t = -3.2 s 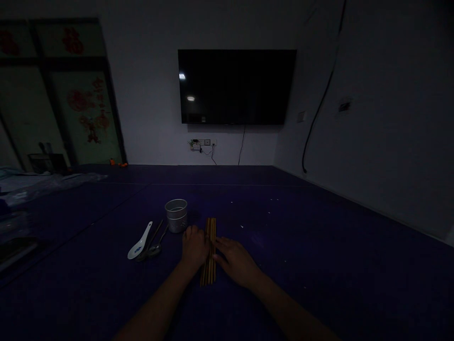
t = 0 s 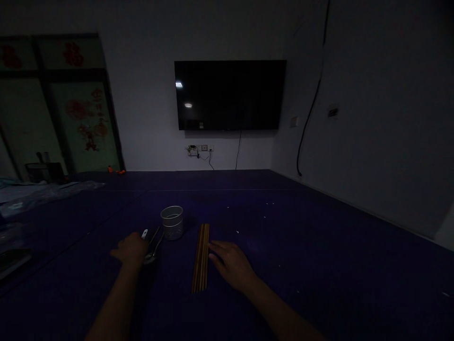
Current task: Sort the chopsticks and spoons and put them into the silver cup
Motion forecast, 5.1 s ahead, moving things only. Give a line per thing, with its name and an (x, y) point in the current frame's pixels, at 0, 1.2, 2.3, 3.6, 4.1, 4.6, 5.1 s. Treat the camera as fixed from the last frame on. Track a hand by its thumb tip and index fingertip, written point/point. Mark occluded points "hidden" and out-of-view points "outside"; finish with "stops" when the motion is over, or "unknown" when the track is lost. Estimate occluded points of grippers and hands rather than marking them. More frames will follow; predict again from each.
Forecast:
white ceramic soup spoon: (141, 241) (214, 242) (218, 252) (215, 253) (215, 252) (211, 250) (210, 250)
left hand: (144, 240)/(141, 243) (216, 241)/(215, 236) (209, 248)/(201, 248) (205, 247)/(197, 249) (205, 246)/(197, 249) (204, 247)/(196, 249) (204, 242)/(198, 246)
right hand: (210, 256)/(204, 246) (219, 248)/(217, 254) (222, 252)/(224, 262) (222, 246)/(222, 254) (212, 269)/(213, 267) (208, 268)/(211, 270) (207, 266)/(210, 269)

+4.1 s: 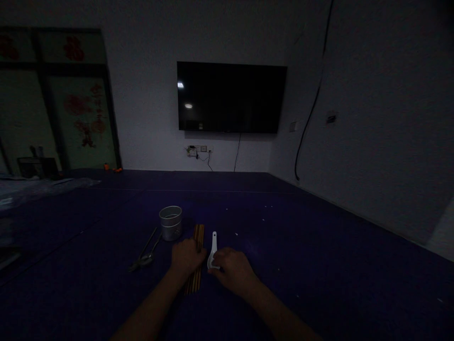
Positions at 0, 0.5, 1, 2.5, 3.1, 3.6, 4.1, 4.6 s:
long metal spoon: (145, 249) (145, 249) (145, 249) (150, 239) (145, 233) (141, 228) (196, 228) (213, 242)
left hand: (203, 248)/(195, 251) (202, 249)/(194, 250) (202, 243)/(195, 248) (149, 241)/(149, 242) (148, 241)/(147, 241) (141, 226)/(145, 220) (193, 236)/(199, 227) (210, 251)/(218, 241)
right hand: (210, 272)/(211, 269) (207, 270)/(209, 272) (205, 268)/(208, 271) (213, 251)/(215, 263) (214, 250)/(216, 263) (214, 251)/(216, 263) (214, 250)/(210, 253) (223, 244)/(217, 234)

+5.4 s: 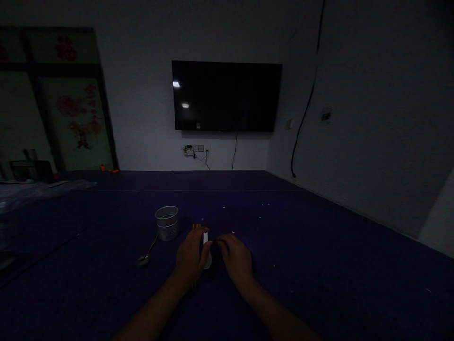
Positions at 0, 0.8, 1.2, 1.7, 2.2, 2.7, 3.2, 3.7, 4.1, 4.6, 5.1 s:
shiny metal spoon: (150, 250) (150, 250) (150, 250) (150, 250) (150, 250) (150, 250) (150, 250) (150, 250) (150, 243) (181, 230) (220, 245)
left hand: (207, 241)/(208, 230) (217, 274)/(207, 230) unknown
right hand: (222, 242)/(216, 243) (223, 252)/(216, 252) (222, 252)/(214, 254) (221, 252)/(214, 255) (223, 253)/(216, 249) (221, 253)/(215, 249) (222, 251)/(216, 248) (221, 250)/(215, 249) (220, 250)/(215, 249) (219, 244)/(215, 238) (217, 254)/(205, 253)

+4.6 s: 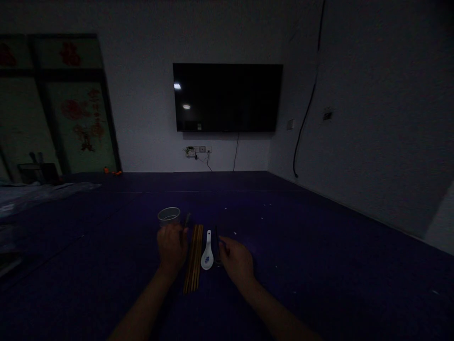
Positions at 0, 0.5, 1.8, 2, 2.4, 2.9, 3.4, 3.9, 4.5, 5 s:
shiny metal spoon: (183, 231) (221, 247) (227, 245) (227, 245) (226, 246) (227, 246) (225, 247) (224, 246) (224, 244) (223, 243)
left hand: (183, 228)/(182, 231) (217, 251)/(220, 248) (203, 246)/(196, 240) (202, 246)/(196, 241) (201, 245)/(194, 242) (197, 244)/(191, 242) (198, 244)/(190, 238) (215, 248)/(204, 248) (213, 254)/(204, 253) (212, 253)/(203, 256)
right hand: (221, 245)/(217, 239) (219, 255)/(207, 254) (231, 252)/(226, 260) (230, 252)/(227, 262) (229, 250)/(228, 258) (227, 249)/(228, 256) (229, 253)/(225, 254) (229, 249)/(224, 253) (219, 251)/(216, 253) (220, 257)/(214, 260)

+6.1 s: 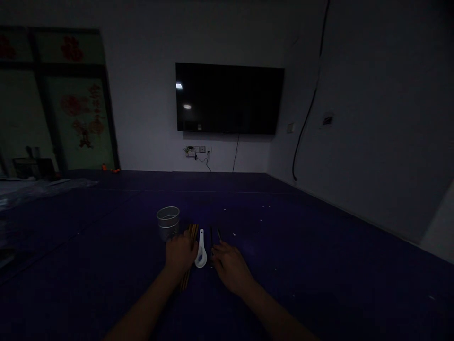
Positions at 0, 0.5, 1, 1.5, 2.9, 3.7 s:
left hand: (196, 242)/(188, 240) (195, 244)/(185, 247) stops
right hand: (215, 258)/(208, 253) (214, 261)/(206, 255) (214, 261)/(205, 254) (229, 255)/(220, 248) (222, 257)/(208, 250) (209, 269)/(197, 261)

